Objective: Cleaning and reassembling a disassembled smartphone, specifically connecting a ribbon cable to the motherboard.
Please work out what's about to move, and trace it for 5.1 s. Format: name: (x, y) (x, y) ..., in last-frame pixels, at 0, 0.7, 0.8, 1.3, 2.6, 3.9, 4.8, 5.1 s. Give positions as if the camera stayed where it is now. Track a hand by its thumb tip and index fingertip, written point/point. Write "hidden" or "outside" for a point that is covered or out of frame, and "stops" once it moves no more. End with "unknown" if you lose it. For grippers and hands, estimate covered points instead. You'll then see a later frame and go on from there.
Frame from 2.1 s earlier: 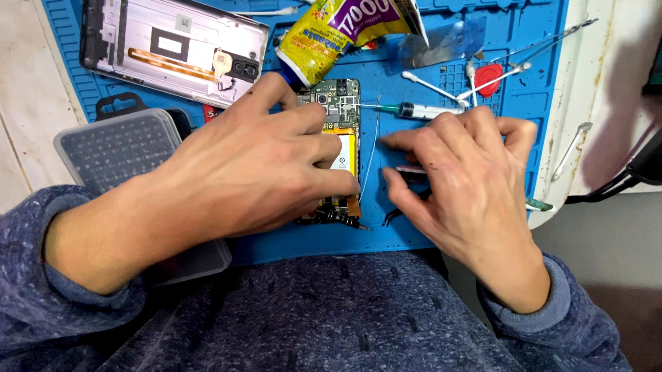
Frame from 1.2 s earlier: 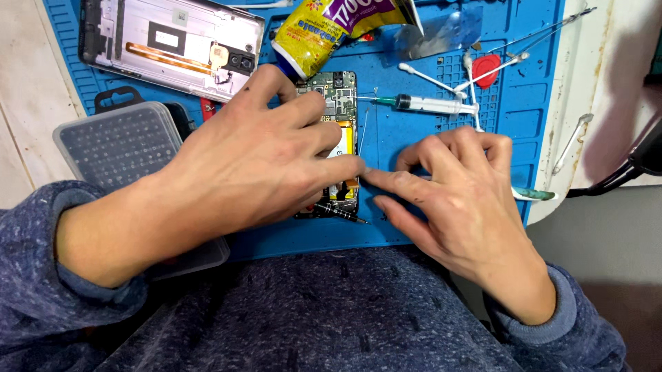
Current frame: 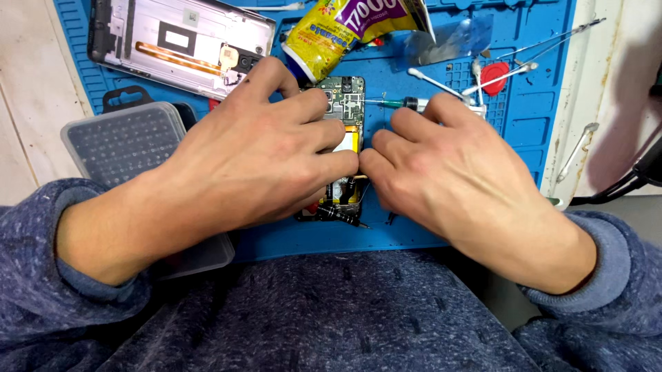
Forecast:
thin white antenna cable: (365, 188) (376, 185) (376, 185) (370, 194) (387, 182) (368, 175) (364, 161) (369, 150)
black ribbon cable with orange underside: (348, 188) (351, 185) (352, 185) (352, 186) (352, 182) (347, 179) (347, 157) (341, 157)
left hand: (338, 153)/(320, 166) (332, 156)/(325, 163) (330, 156)/(325, 163) (328, 158)/(328, 161) (342, 147)/(342, 154) (355, 141)/(334, 137) (329, 96)/(302, 124) (311, 104)/(306, 120)
right hand: (378, 150)/(400, 176) (386, 159)/(406, 160) (389, 158)/(406, 161) (374, 182)/(402, 173) (388, 185)/(399, 182) (367, 157)/(390, 153) (363, 132)/(383, 124) (371, 138)/(398, 110)

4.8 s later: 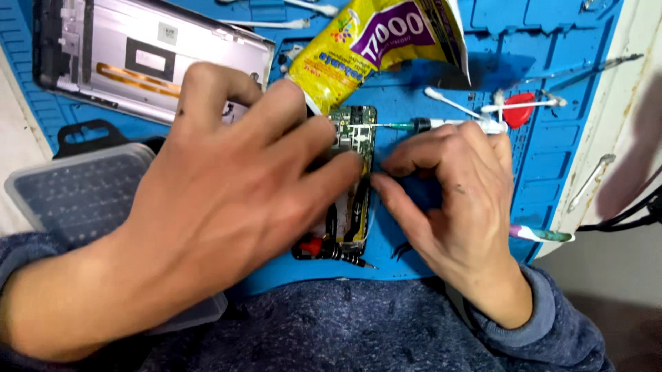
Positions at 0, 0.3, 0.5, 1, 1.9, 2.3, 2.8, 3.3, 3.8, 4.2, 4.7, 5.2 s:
black curved tweezers: (403, 249) (403, 249) (403, 249) (403, 249) (403, 249) (420, 243) (426, 207) (438, 179) (420, 178) (418, 182) (411, 181) (407, 181)
thin white antenna cable: (373, 205) (379, 192) (379, 192) (385, 195) (384, 197) (384, 197) (384, 197) (384, 197) (384, 197) (384, 197) (378, 198) (375, 201)
black ribbon cable with orange underside: (358, 210) (346, 203) (343, 200) (346, 197) (362, 215) (372, 223) (362, 234) (356, 231) (348, 232) (353, 231) (357, 215) (356, 207)
left hand: (337, 136)/(306, 172) (316, 144)/(311, 164) (314, 144)/(311, 166) (319, 143)/(319, 163) (334, 147)/(304, 169) (333, 145)/(318, 167) (334, 167)/(319, 171) (331, 188)/(325, 188) (332, 198)/(324, 197) (331, 191)/(321, 199) (325, 195)/(318, 186) (308, 193)/(339, 162)
right hand: (372, 172)/(395, 165) (382, 180)/(412, 148) (387, 180)/(415, 155) (377, 201)/(405, 200) (452, 215)/(469, 210) (422, 251)/(442, 229) (422, 240)/(433, 224) (448, 186)/(443, 172) (434, 186)/(437, 178) (431, 191)/(438, 169) (425, 186)/(435, 169) (420, 184)/(435, 176)

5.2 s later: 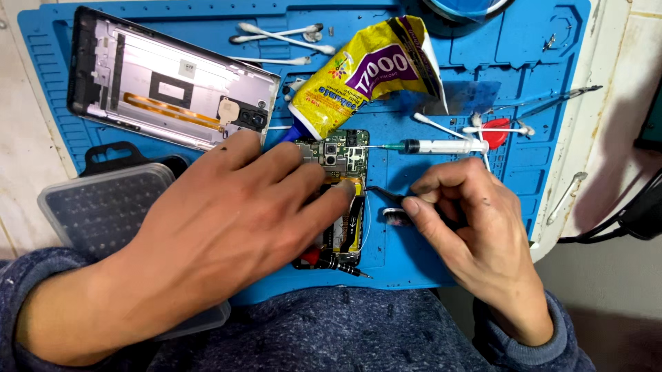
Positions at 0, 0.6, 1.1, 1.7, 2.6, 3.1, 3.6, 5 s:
black curved tweezers: (398, 199) (399, 198) (398, 197) (399, 198) (399, 198) (402, 197) (403, 196) (420, 195)
thin white antenna cable: (369, 217) (370, 214) (368, 214) (369, 213) (369, 213) (371, 211) (371, 207) (370, 201)
left hand: (308, 210)/(336, 182) (317, 189)/(324, 176) (315, 191)/(345, 163) (311, 190)/(350, 165) (327, 211)/(352, 174) (327, 212)/(353, 173) (324, 211)/(348, 175) (316, 205)/(346, 176)
right hand: (410, 202)/(424, 194) (411, 202)/(430, 195) (411, 200)/(430, 195) (411, 200)/(432, 196) (409, 201)/(428, 196) (412, 201)/(430, 195) (415, 199)/(425, 199) (436, 202)/(461, 191)

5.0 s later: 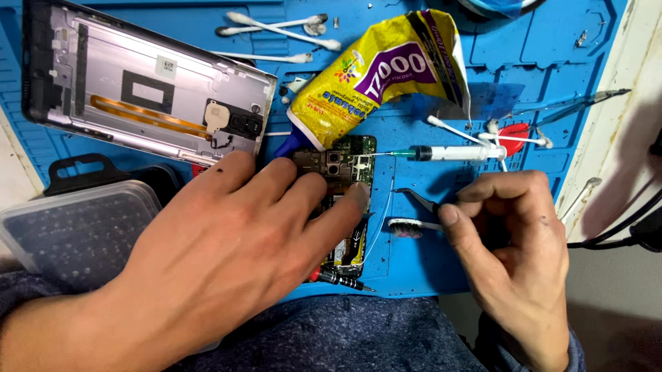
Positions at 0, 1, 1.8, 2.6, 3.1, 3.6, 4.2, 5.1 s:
black curved tweezers: (430, 206) (417, 209) (410, 205) (410, 205) (422, 204) (408, 201) stops
left hand: (319, 221)/(352, 188) (320, 223)/(351, 189) (327, 220)/(349, 187) (322, 217)/(361, 175) (318, 216)/(361, 170) (314, 214)/(356, 171) stops
right hand: (445, 212)/(473, 202) (433, 213)/(473, 198) (425, 209)/(465, 192) (427, 206)/(463, 193) (436, 207)/(468, 190) (423, 206)/(449, 192) (419, 205)/(453, 196) (418, 202)/(455, 191)

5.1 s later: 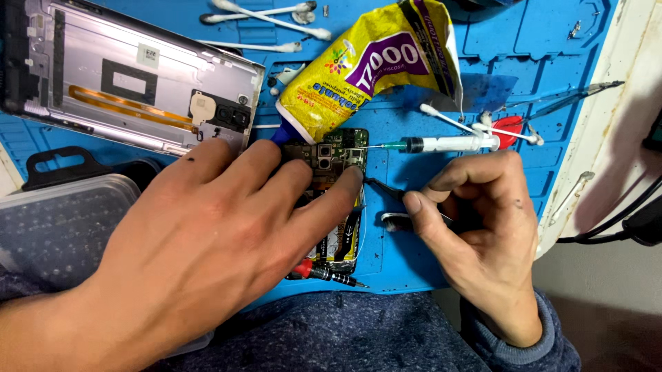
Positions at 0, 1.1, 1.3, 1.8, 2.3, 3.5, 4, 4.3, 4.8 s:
left hand: (310, 209)/(346, 168) (323, 210)/(349, 172) (310, 198)/(344, 170) (311, 199)/(346, 178) (303, 213)/(343, 178) (300, 209)/(346, 176) (299, 211)/(346, 177) (297, 214)/(348, 175) (294, 212)/(344, 178)
right hand: (412, 198)/(448, 186) (412, 197)/(444, 186) (409, 200)/(439, 184) (402, 199)/(432, 185) (408, 193)/(442, 182) (408, 191)/(445, 175) stops

